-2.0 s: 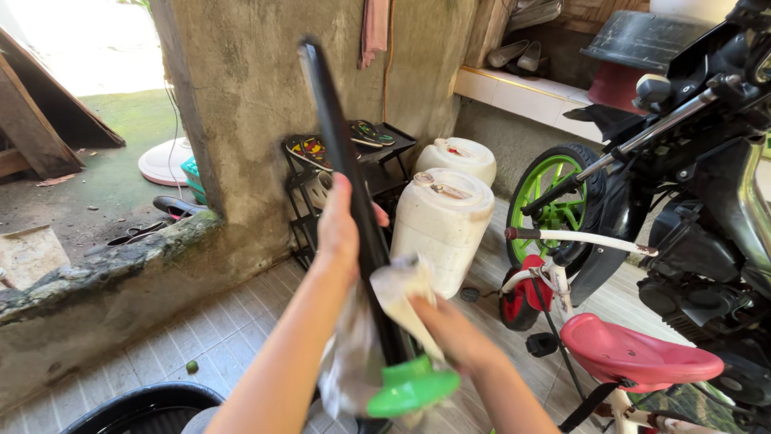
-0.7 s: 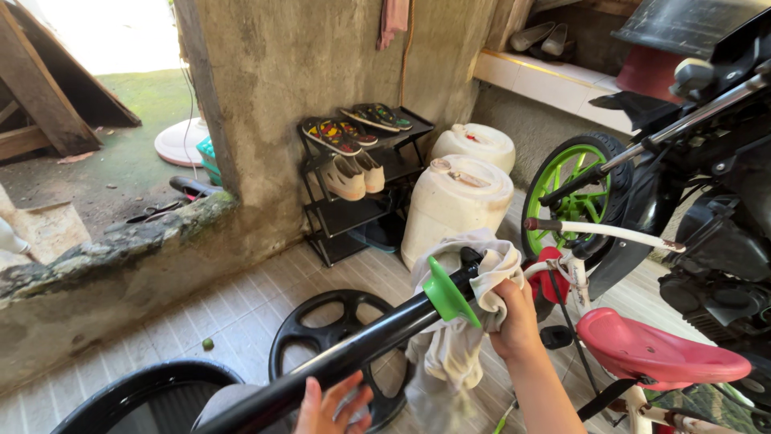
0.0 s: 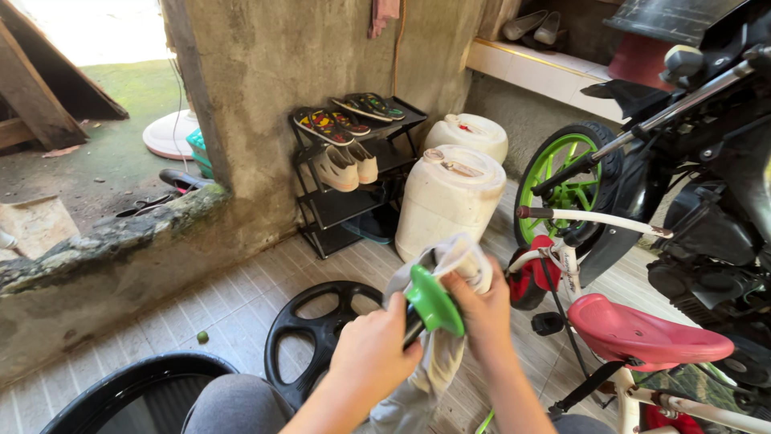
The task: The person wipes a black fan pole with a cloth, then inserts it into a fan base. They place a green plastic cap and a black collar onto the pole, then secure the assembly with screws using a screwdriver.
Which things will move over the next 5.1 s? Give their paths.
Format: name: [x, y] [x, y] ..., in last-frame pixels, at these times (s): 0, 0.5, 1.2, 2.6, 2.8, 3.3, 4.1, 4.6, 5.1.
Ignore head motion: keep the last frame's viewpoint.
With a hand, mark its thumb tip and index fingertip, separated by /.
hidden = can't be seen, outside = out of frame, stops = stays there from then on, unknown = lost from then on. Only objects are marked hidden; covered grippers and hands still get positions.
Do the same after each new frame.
black fan pole: [412, 325] [388, 343] [394, 337] [414, 344] [418, 361] [423, 351] [396, 408] [424, 366] [427, 351]
green plastic cap: [432, 301] [422, 286] [417, 289] [412, 378] [417, 388] [413, 383] [411, 381] [421, 398] [415, 382]
white cloth: [440, 332] [460, 316] [448, 344] [406, 319] [394, 317] [389, 316] [386, 343] [411, 309] [406, 306]
left hand: [417, 341]/[398, 307] [403, 335]/[426, 332] [376, 315]/[409, 339] [422, 414]/[387, 363] [423, 424]/[424, 387] [414, 427]/[397, 385] [418, 424]/[408, 376] outside/[432, 395] [414, 422]/[402, 383]
right hand: [448, 276]/[459, 259] [481, 290]/[474, 275] [474, 298]/[445, 296] [463, 307]/[437, 299] [449, 295]/[437, 286] [445, 282]/[439, 270] [419, 346]/[411, 329] [455, 305]/[450, 284] [474, 259]/[462, 256]

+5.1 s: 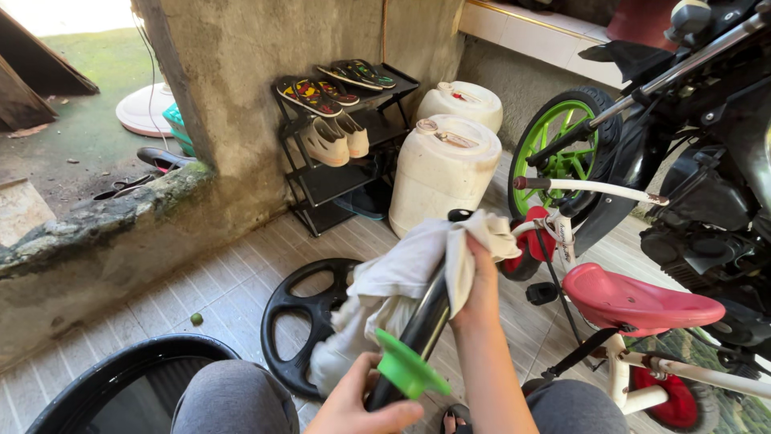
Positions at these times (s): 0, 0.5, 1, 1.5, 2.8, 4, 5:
black fan pole: [420, 333] [444, 257] [407, 344] [387, 295] [395, 346] [238, 334] [324, 258]
green plastic cap: [410, 365] [403, 368] [399, 380] [380, 322] [404, 321] [320, 272] [271, 247]
white cloth: [398, 287] [392, 319] [401, 298] [618, 248] [626, 318] [589, 313] [589, 313]
left hand: [409, 406]/[396, 366] [411, 393]/[417, 373] [397, 403]/[411, 395] [391, 339]/[391, 343] [402, 322]/[402, 344] [287, 289]/[300, 277] [271, 272]/[244, 229]
right hand: [469, 236]/[456, 233] [418, 324]/[406, 302] [463, 260]/[448, 256] [705, 154]/[707, 149] [643, 281]/[654, 273] [328, 281]/[327, 255] [371, 281]/[374, 250]

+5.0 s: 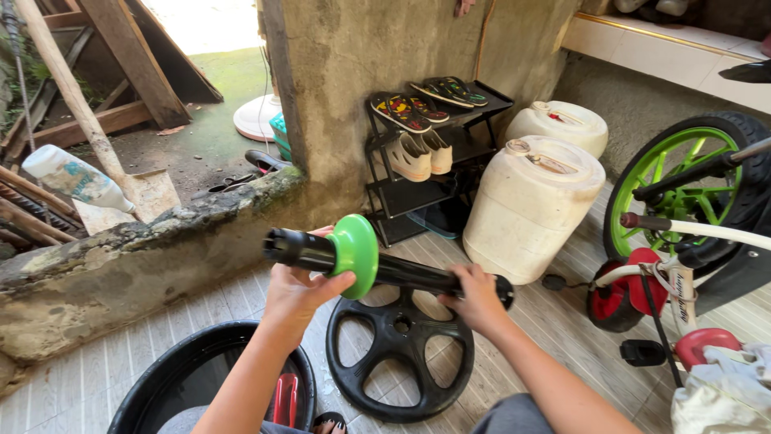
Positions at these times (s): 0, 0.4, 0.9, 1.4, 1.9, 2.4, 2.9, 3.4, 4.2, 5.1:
black fan pole: [395, 271] [412, 274] [407, 272] [404, 274] [470, 252] [507, 255] [545, 255] [574, 266] [594, 260] [546, 253]
green plastic cap: [353, 256] [326, 251] [332, 255] [302, 239] [382, 307] [502, 386] [539, 406] [534, 368] [464, 362] [404, 409]
left hand: [351, 281]/[330, 235] [325, 268]/[312, 223] [326, 274]/[316, 225] [291, 249]/[284, 222] [383, 306]/[364, 296] [496, 398]/[493, 368] [535, 414]/[531, 391] [532, 395]/[535, 359] [466, 389]/[459, 356] [408, 431]/[395, 391]
right hand: [440, 301]/[447, 269] [468, 305]/[474, 276] [462, 308]/[468, 278] [465, 310]/[471, 281] [506, 315]/[516, 296] [546, 325]/[561, 310] [559, 327]/[574, 324] [563, 333]/[578, 334] [532, 314]/[544, 310] [482, 303]/[491, 299]

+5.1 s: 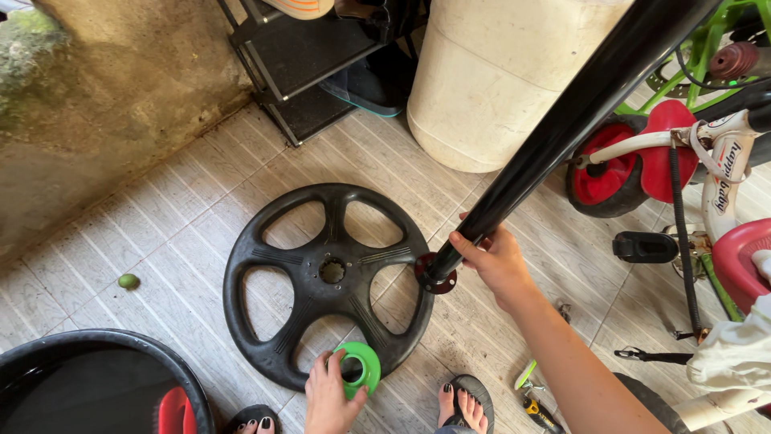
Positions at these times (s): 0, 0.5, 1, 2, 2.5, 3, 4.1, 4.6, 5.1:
black fan pole: [554, 139] [519, 142] [378, 149] [294, 196] [299, 200] [297, 195] [297, 184] [296, 195] [297, 195]
green plastic cap: [355, 369] [347, 365] [337, 364] stops
left hand: [364, 390]/[341, 346] [354, 379]/[333, 340] [344, 226]/[298, 127] [345, 177]/[298, 169] [341, 190]/[304, 179] [339, 182]/[304, 170] [342, 181]/[305, 168] [342, 190]/[307, 177] [342, 191]/[308, 180]
right hand: [450, 236]/[462, 221] [405, 243]/[415, 218] [326, 257]/[342, 228] [440, 296]/[437, 284] [464, 334]/[461, 323] [462, 341]/[458, 331] [342, 331]/[344, 289] [349, 333]/[346, 288] [361, 330]/[345, 288]

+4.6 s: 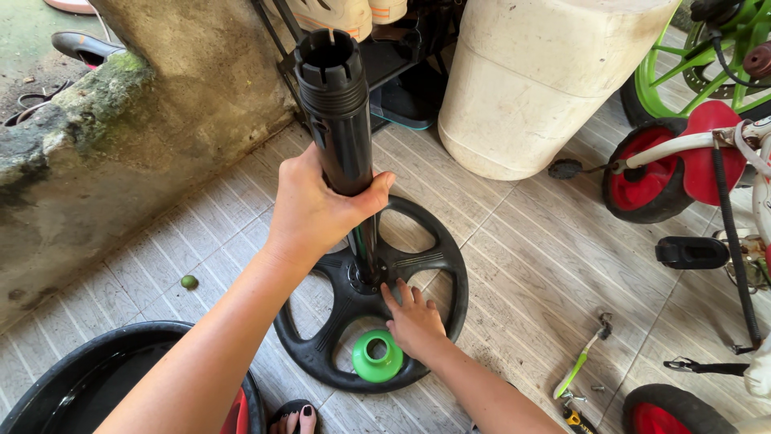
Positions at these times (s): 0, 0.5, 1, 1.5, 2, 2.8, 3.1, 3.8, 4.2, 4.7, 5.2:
black fan pole: [352, 184] [352, 185] [354, 183] [354, 180] [356, 181] [358, 182] [358, 181] [357, 183] [346, 177] [341, 175] [331, 178]
left hand: [390, 179]/[360, 169] [389, 181]/[360, 173] [390, 178]/[364, 172] [390, 176]/[364, 171] [392, 177]/[362, 171] [392, 178]/[363, 172] [395, 176]/[365, 169] [392, 177]/[364, 168] [385, 178]/[366, 168] [372, 170]/[363, 169] [363, 173]/[359, 170]
right hand: [389, 326]/[385, 285] [400, 324]/[384, 285] [397, 322]/[385, 283] [394, 325]/[385, 283] [396, 325]/[385, 283] [395, 326]/[386, 283] [395, 325]/[387, 282] [398, 326]/[387, 282] [409, 324]/[402, 287] [590, 387]/[592, 379] [582, 396]/[584, 387]

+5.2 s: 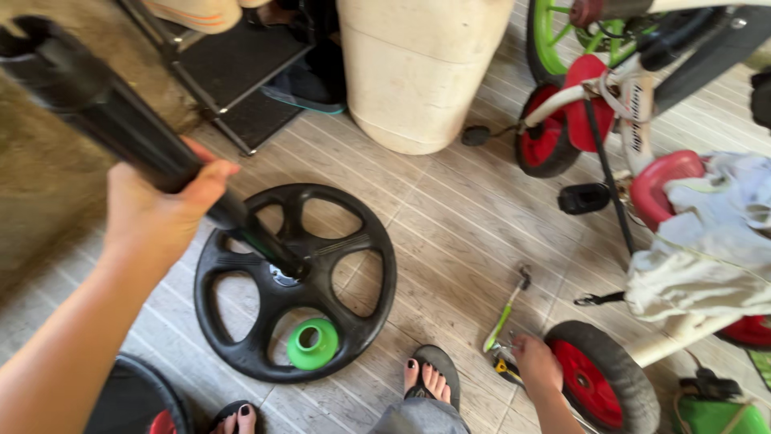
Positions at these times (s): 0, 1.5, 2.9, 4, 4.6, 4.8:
black fan pole: [187, 178] [219, 174] [215, 173] [215, 179] [212, 178] [186, 179]
small metal screw: [510, 346] [311, 257] [308, 264] [305, 262] hidden hidden
left hand: [223, 169]/[220, 167] [248, 167]/[227, 143] [245, 168]/[226, 145] [244, 170]/[230, 155] [247, 174]/[229, 172] [232, 170]/[219, 170]
right hand: [514, 350]/[515, 342] [320, 264]/[318, 254] [309, 264]/[309, 248] [308, 266]/[309, 256] [385, 280]/[389, 274] [471, 315]/[474, 314]

